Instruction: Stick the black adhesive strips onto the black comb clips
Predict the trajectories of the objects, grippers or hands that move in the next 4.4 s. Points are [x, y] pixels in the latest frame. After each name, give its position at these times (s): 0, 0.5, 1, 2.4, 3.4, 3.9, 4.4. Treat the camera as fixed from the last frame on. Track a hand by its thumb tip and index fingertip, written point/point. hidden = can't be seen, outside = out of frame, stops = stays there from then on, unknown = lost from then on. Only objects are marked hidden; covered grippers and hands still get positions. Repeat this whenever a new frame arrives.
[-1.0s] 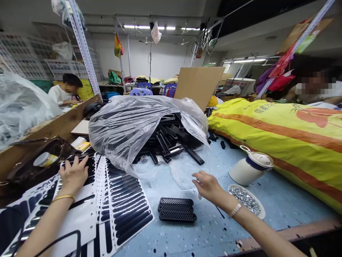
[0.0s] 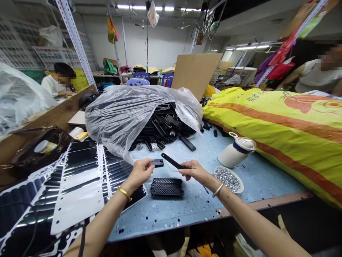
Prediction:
black comb clip: [155, 163] [151, 163] [151, 163] [167, 178] stops
black comb clip: [173, 162] [165, 177] [165, 182] stops
row of black comb clips: [167, 188] [167, 188] [167, 188] [169, 195] stops
left hand: [154, 166]/[156, 161] [156, 176]/[156, 178] [156, 181]/[154, 186] [154, 176]/[156, 171] [155, 176]/[156, 170] [147, 198]/[143, 183] [153, 202]/[149, 185]
right hand: [178, 171]/[181, 175] [172, 173]/[181, 179] [173, 175]/[180, 184] [179, 171]/[173, 176] [178, 171]/[171, 174] [185, 169]/[177, 172] [181, 171]/[173, 174]

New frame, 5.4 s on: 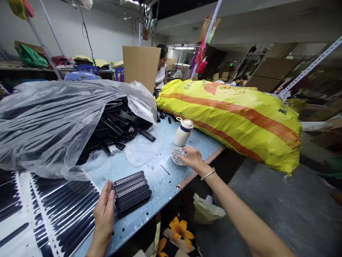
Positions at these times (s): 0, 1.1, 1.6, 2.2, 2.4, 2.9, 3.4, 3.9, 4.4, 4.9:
pinch of small silver eyelets: hidden [181, 154] [137, 177] [132, 183] stops
left hand: [112, 189]/[109, 180] [111, 189]/[105, 181] [111, 190]/[106, 179] [119, 189]/[124, 180] [125, 182]/[129, 180] [119, 179]/[124, 178] [111, 194]/[122, 181] stops
right hand: [177, 156]/[178, 154] [182, 153]/[182, 155] [138, 177]/[136, 180] [135, 175]/[134, 177] [133, 174]/[133, 174] [143, 173]/[136, 174] [147, 174]/[137, 173] [147, 180]/[138, 176] [154, 177]/[141, 174] [153, 179]/[141, 173]

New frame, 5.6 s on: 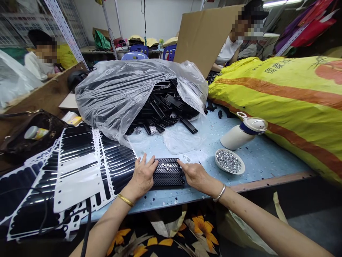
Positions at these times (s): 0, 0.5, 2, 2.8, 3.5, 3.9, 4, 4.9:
left hand: [148, 172]/[159, 161] [144, 168]/[153, 161] [153, 173]/[163, 164] [155, 171]/[164, 166] [153, 174]/[157, 166] [150, 173]/[153, 165] stops

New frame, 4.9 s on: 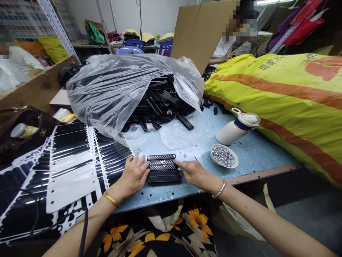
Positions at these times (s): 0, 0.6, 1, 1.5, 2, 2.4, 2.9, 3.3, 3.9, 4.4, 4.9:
left hand: [147, 169]/[150, 162] [158, 173]/[165, 166] [157, 174]/[164, 166] [158, 174]/[164, 166] [158, 174]/[164, 166] [158, 174]/[164, 166] [158, 175]/[164, 166] [153, 175]/[159, 168] [144, 176]/[151, 168] [150, 168]/[155, 164] [161, 163]/[163, 164]
right hand: [183, 168]/[174, 163] [182, 174]/[169, 167] [181, 176]/[166, 167] [190, 178]/[175, 168] [189, 175]/[176, 170] [188, 172]/[175, 168] [187, 176]/[178, 170] [188, 176]/[175, 168] [188, 177]/[175, 167] [172, 163]/[171, 165] [169, 161]/[168, 163]

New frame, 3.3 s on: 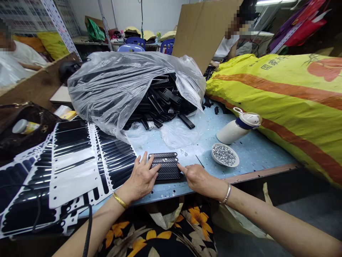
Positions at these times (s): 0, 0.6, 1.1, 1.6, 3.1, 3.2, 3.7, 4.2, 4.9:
left hand: [154, 173]/[160, 166] [146, 173]/[152, 166] [152, 166]/[157, 162] [162, 162]/[165, 163] [153, 178]/[158, 173] [152, 178]/[158, 172] [152, 178]/[157, 172] [146, 178]/[152, 173] [144, 180]/[151, 172]
right hand: [189, 175]/[176, 166] [189, 175]/[176, 166] [173, 162]/[173, 164] [171, 159]/[169, 161] [186, 180]/[173, 169] [187, 181]/[174, 171] [191, 181]/[178, 172] stops

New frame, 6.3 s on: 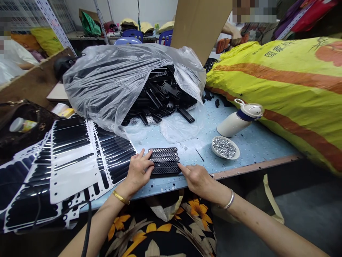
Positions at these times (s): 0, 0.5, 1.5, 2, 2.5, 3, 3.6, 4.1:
left hand: [151, 166]/[154, 167] [147, 165]/[154, 162] [138, 180]/[151, 166] [144, 171]/[151, 164] [155, 191]/[163, 186] [156, 183]/[162, 172] stops
right hand: [190, 173]/[177, 165] [189, 173]/[177, 164] [190, 173]/[177, 164] [179, 165]/[176, 167] [164, 164]/[164, 169] [183, 170]/[180, 173] [191, 179]/[176, 169] [192, 180]/[180, 171]

